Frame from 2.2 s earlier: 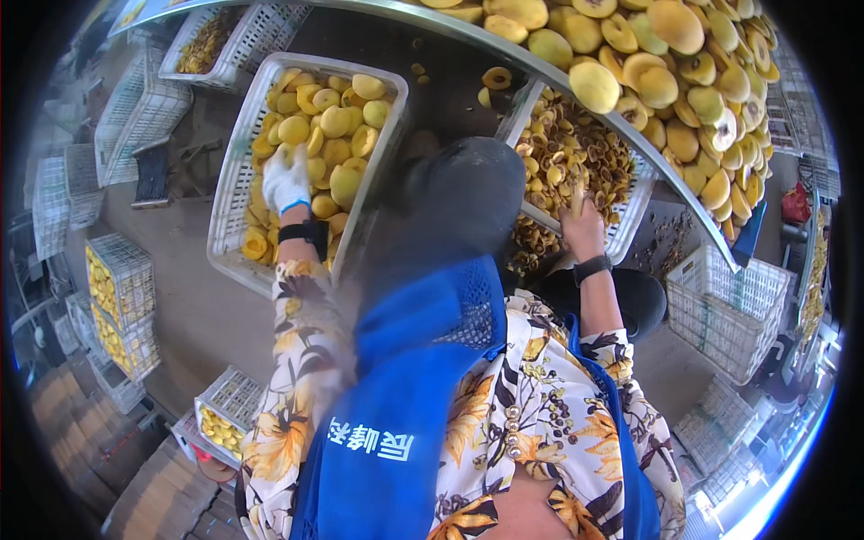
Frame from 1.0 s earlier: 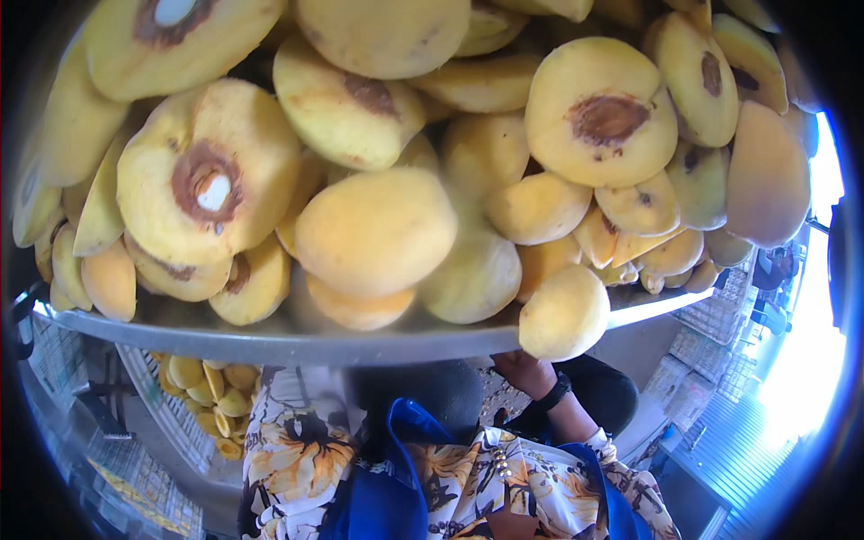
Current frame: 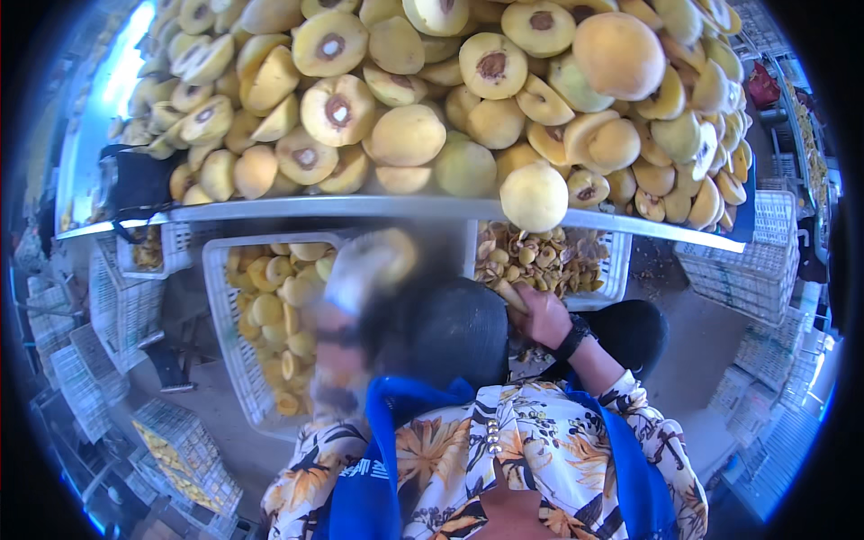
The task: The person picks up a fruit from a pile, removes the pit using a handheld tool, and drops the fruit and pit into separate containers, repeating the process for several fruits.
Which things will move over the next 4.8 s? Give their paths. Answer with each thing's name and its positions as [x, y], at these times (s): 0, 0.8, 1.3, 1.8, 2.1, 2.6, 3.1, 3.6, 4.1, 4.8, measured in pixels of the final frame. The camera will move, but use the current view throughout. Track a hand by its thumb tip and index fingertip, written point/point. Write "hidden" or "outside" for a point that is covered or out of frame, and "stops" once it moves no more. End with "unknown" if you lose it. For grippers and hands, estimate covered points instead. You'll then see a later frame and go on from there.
wooden-handled pitting tool: [510, 294] [560, 328] [621, 313] [580, 351] [583, 332] [551, 334] [538, 357] [543, 377] [571, 360] [581, 301]
greenish-yellow peach half: [391, 254] [461, 261] [546, 270] [552, 311] [536, 319] [555, 339] [560, 351] [549, 323] [513, 307] hidden
left hand: [388, 254]/[392, 245] [488, 193]/[483, 169] [558, 230]/[562, 211] [526, 285]/[576, 278] [522, 296]/[546, 282] [552, 323]/[565, 298] [566, 337]/[561, 309] [548, 293]/[557, 290] [505, 280]/[517, 271] [550, 196]/[568, 154]
right hand: [511, 311]/[510, 285] [554, 342]/[563, 324] [603, 330]/[622, 302] [566, 354]/[595, 334] [570, 347]/[590, 325] [543, 359]/[557, 346] [524, 380]/[532, 376] [527, 398]/[524, 397] [552, 380]/[549, 378] [561, 320]/[564, 312]

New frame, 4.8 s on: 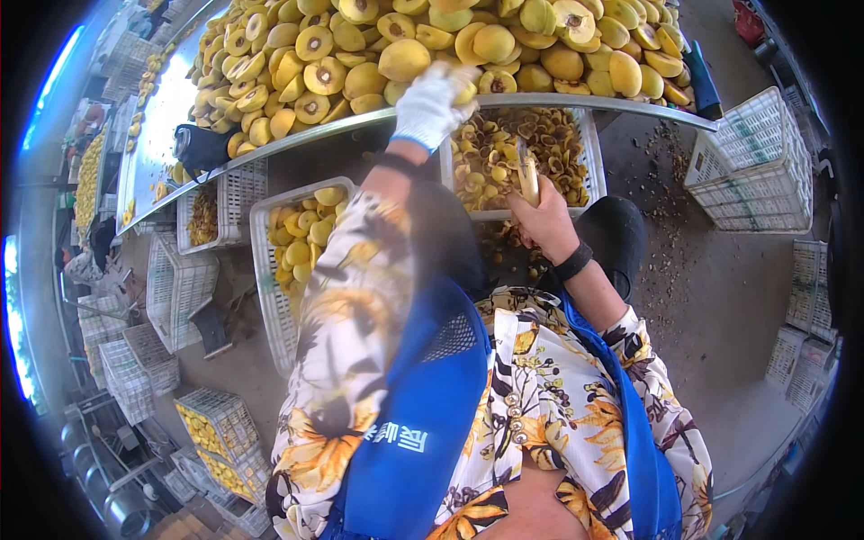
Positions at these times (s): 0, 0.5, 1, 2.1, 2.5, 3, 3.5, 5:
wooden-handled pitting tool: [528, 175] [469, 167] [484, 159] [479, 191] [477, 204] [463, 203] [472, 198] [501, 167]
yellow peach half: [460, 89] [437, 161] [462, 187] [465, 171] [455, 182] [464, 172] [467, 167] [342, 222]
left hand: [471, 98]/[472, 65] [397, 132]/[431, 124] [459, 160]/[473, 160] [438, 148]/[448, 134] [467, 153]/[473, 152] [437, 137]/[452, 140] [449, 135]/[455, 137] [334, 189]/[331, 188]
right hand: [512, 193]/[518, 191] [459, 188]/[481, 180] [477, 174]/[480, 155] [473, 210]/[492, 207] [470, 224]/[485, 217] [453, 235]/[454, 226] [459, 230]/[463, 223] [481, 181]/[478, 184]

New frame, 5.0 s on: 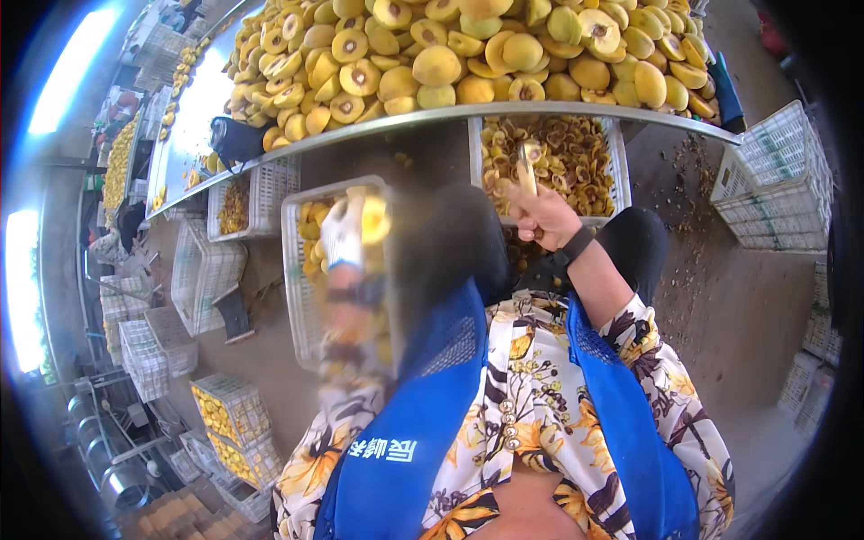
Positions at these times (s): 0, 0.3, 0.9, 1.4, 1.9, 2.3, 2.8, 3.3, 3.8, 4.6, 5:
wooden-handled pitting tool: [527, 173] [504, 178] [479, 164] [484, 183] [486, 187] [489, 192] [492, 193] [511, 148] [491, 194] [502, 210] [488, 219]
large orange-yellow peach half: [436, 66] [436, 66] [453, 147] [472, 167] [464, 164] [464, 184] [468, 181] [479, 181] [463, 173] [483, 179] [487, 189]
left hand: [365, 187]/[362, 186] [429, 90]/[399, 61] [419, 114]/[446, 111] [453, 142]/[456, 130] [454, 158]/[460, 143] [460, 155]/[471, 149] [456, 145]/[472, 144] [457, 134]/[494, 157] [416, 142]/[459, 141] [474, 137]/[497, 147] [464, 147]/[488, 158]
right hand: [507, 186]/[504, 188] [493, 198]/[503, 193] [479, 184]/[495, 175] [491, 211]/[500, 199] [492, 215]/[499, 204] [502, 217]/[496, 196] [507, 214]/[491, 184] [491, 175]/[498, 154] [492, 209]/[504, 199] [502, 238]/[501, 229] [476, 252]/[479, 245]

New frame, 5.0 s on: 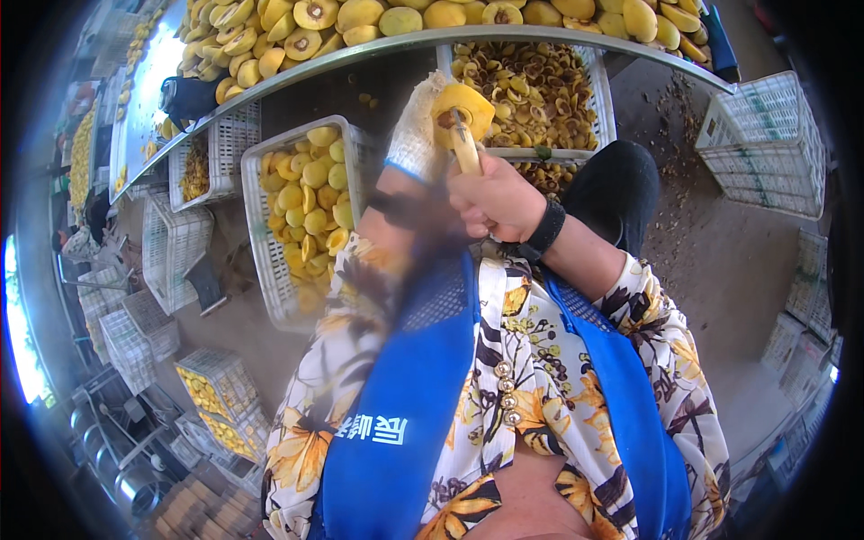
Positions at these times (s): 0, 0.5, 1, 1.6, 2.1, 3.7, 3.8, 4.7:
wooden-handled pitting tool: [464, 146] [467, 144] [477, 146] [527, 74] [467, 90] [492, 126] [491, 128] [467, 94]
large orange-yellow peach half: [462, 115] [477, 111] [492, 111] [434, 82] [445, 102] hidden hidden hidden
yellow peach half with split pit: [315, 11] hidden hidden hidden hidden [291, 0] [291, 2] [437, 60]
left hand: [435, 70]/[461, 82] [455, 75]/[467, 81] [481, 75]/[486, 72] [391, 64]/[426, 54] [427, 90]/[433, 81] outside/[297, 3] outside/[302, 2] [404, 51]/[437, 50]
right hand: [452, 182]/[454, 175] [460, 189]/[460, 176] [460, 178]/[459, 166] [500, 91]/[501, 86] [449, 119]/[455, 102] [481, 143]/[492, 123] [480, 143]/[492, 122] [461, 123]/[481, 102]

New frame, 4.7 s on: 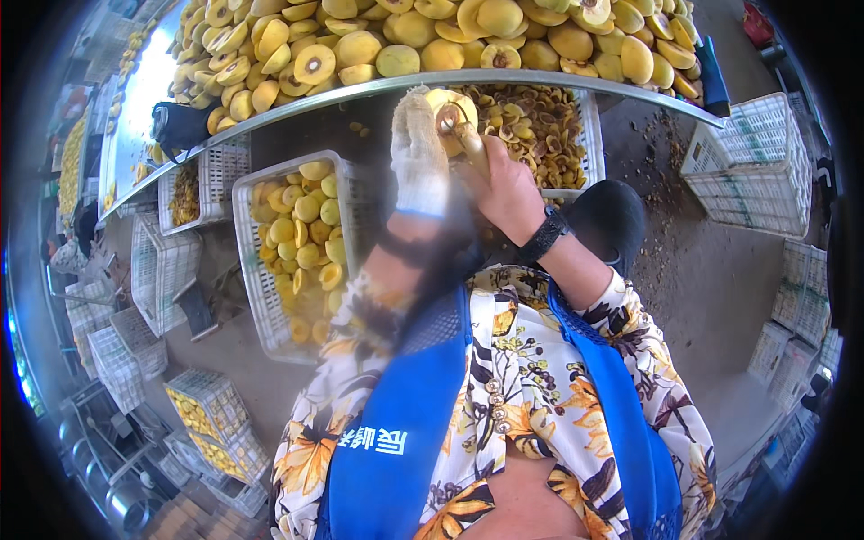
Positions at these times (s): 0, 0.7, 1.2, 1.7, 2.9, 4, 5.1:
wooden-handled pitting tool: [470, 140] [459, 165] [462, 174] [488, 142] [429, 136] [444, 166] [437, 185]
yellow peach half with split pit: [451, 116] [450, 129] [463, 137] [364, 153] hidden hidden hidden
yellow peach half with split pit: [313, 63] [313, 63] [313, 63] [313, 63] [396, 140] [424, 145] [435, 153]
left hand: [414, 97]/[443, 96] [421, 105]/[431, 99] [447, 106]/[450, 101] [346, 128]/[371, 135] [358, 115]/[397, 102] [379, 120]/[411, 111] [420, 114]/[425, 113]
right hand: [464, 168]/[482, 148] [457, 196]/[453, 183] [452, 207]/[455, 195] [483, 166]/[475, 161] [418, 152]/[434, 134] [446, 192]/[460, 180] [436, 219]/[435, 209]

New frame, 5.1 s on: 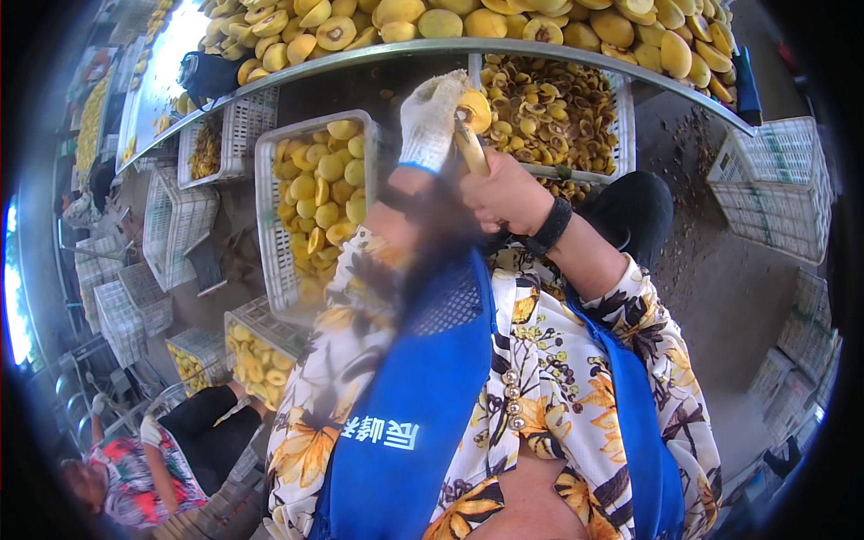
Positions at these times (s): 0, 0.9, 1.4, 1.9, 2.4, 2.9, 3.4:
wooden-handled pitting tool: [470, 147] [491, 136] [524, 97] [517, 119] [441, 122] [441, 60] [437, 31]
yellow peach half with split pit: [473, 112] [495, 103] [455, 88] [336, 161] hidden hidden hidden
left hand: [459, 77]/[465, 77] [483, 63]/[489, 70] [418, 60]/[453, 66] [324, 147]/[317, 146] [404, 79]/[419, 76] [405, 51]/[417, 42] [418, 9]/[416, 7]
right hand: [466, 181]/[466, 171] [483, 161]/[476, 155] [520, 115]/[507, 110] [503, 136]/[513, 137] [501, 185]/[497, 181] [510, 259]/[506, 259] [519, 231]/[513, 231]

